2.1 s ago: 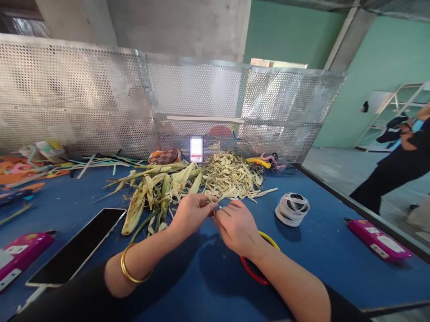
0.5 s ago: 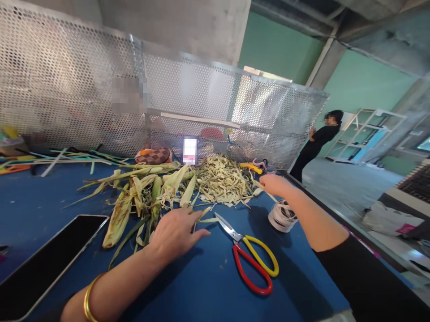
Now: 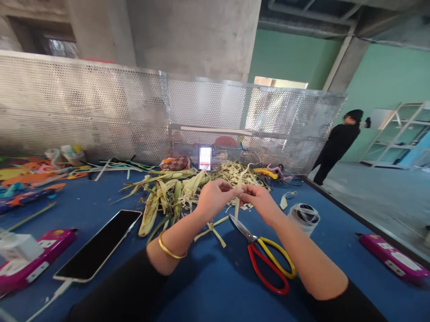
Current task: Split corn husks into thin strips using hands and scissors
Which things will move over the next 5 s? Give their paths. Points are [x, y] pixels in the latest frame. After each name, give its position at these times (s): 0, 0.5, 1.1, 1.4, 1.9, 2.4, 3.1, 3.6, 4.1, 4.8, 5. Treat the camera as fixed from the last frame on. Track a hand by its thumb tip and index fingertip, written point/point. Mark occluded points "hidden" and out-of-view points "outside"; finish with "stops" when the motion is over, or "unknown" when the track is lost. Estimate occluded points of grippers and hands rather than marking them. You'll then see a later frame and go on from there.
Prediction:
pale corn husk strip: [239, 191] [235, 205] [237, 208] [236, 207] [236, 204] [235, 198] [238, 188] [231, 192] [229, 188] [227, 188] [226, 189]
left hand: [239, 191]/[233, 193] [237, 194]/[237, 202] [232, 193]/[233, 200] [233, 194]/[231, 201] [233, 191]/[233, 197] [231, 190]/[231, 192] [250, 204]/[236, 202] [236, 201]/[238, 199] [244, 198]/[241, 202] [238, 193]/[236, 198] [236, 191]/[234, 197]
right hand: [236, 193]/[239, 198] [235, 199]/[237, 202] [236, 199]/[235, 197] [235, 204]/[235, 198] [241, 211]/[234, 202] [239, 204]/[239, 197] [241, 206]/[240, 194] [243, 204]/[242, 191] [237, 202]/[240, 197] [235, 200]/[237, 207] [237, 201]/[239, 208]

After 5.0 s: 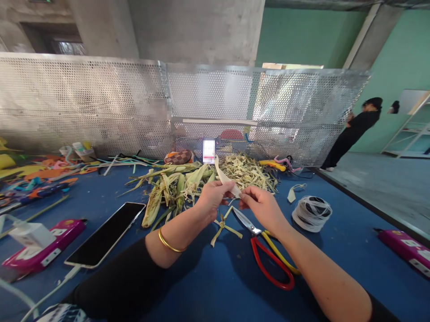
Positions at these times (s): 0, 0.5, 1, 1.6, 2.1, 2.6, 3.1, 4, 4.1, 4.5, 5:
scissors with red and yellow handles: [263, 245] [263, 245] [263, 245] [263, 245] [263, 245] [261, 244] [269, 223] [257, 200] [258, 201] [261, 204] [259, 211]
pale corn husk strip: [226, 181] [226, 180] [235, 180] [244, 192] [243, 193] [237, 180] [231, 169] [235, 177] [236, 178] [225, 180] [231, 168]
left hand: [237, 183]/[235, 189] [234, 181]/[236, 184] [228, 180]/[228, 185] [241, 193]/[244, 194] [243, 192]/[240, 201] unknown
right hand: [238, 193]/[240, 201] [240, 191]/[241, 197] [249, 186]/[249, 196] [247, 192]/[245, 195] [245, 190]/[246, 198] [263, 233]/[259, 223] [279, 235]/[262, 215] [249, 203]/[247, 194] [248, 205]/[246, 196] [259, 207]/[260, 198] [242, 183]/[242, 183]

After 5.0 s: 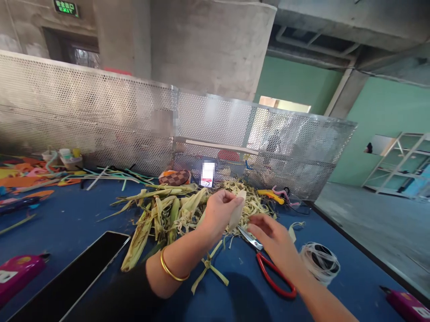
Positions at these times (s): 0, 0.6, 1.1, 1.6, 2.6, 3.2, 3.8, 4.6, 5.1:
scissors with red and yellow handles: [264, 258] [264, 258] [264, 258] [264, 258] [264, 258] [265, 255] [261, 247] [260, 250] [261, 257]
pale corn husk strip: [238, 206] [238, 208] [234, 203] [238, 207] [247, 220] [231, 208] [224, 202] [229, 210] [239, 212]
left hand: [242, 198]/[237, 202] [242, 208]/[240, 209] [238, 199]/[234, 204] [243, 205]/[239, 213] unknown
right hand: [248, 225]/[247, 222] [241, 223]/[245, 229] [243, 217]/[245, 223] [247, 218]/[248, 226] [256, 216]/[257, 225] [279, 264]/[262, 248] [250, 253]/[250, 236] [248, 244]/[245, 245] [261, 253]/[262, 250]

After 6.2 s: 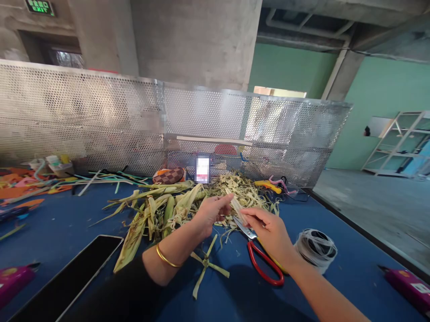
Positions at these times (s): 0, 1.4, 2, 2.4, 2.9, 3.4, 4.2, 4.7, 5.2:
pale corn husk strip: [238, 208] [253, 224] [252, 220] [243, 232] [251, 221] [253, 224] [246, 214] [243, 207] [245, 200]
left hand: [236, 196]/[231, 207] [252, 236]/[256, 217] [253, 235]/[252, 224] [254, 222]/[241, 220] [254, 229]/[252, 210] [255, 241]/[259, 226] [246, 227]/[250, 206] [244, 216]/[247, 200] [248, 217]/[237, 193]
right hand: [246, 217]/[238, 216] [256, 205]/[257, 214] [258, 205]/[255, 204] [248, 211]/[248, 216] [255, 207]/[254, 209] [257, 205]/[256, 206] [252, 222]/[243, 222] [252, 219]/[248, 222] [251, 216]/[252, 223]

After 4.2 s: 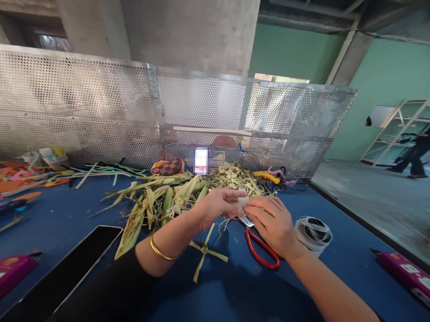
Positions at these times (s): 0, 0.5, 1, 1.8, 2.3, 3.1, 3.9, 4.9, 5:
pale corn husk strip: [243, 203] [240, 196] [243, 189] [246, 190] [245, 199] [239, 187] [247, 188] stops
left hand: [244, 215]/[248, 195] [241, 205]/[244, 190] [245, 206]/[235, 183] [247, 206]/[248, 198] [251, 204]/[245, 205] [247, 200]/[243, 205] [253, 202]/[248, 205] [250, 202]/[244, 203] [249, 201]/[244, 202]
right hand: [249, 210]/[241, 211] [249, 207]/[245, 211] [248, 205]/[250, 212] [248, 204]/[252, 197] [249, 203]/[254, 197] [248, 206]/[244, 207] [249, 204]/[250, 208] stops

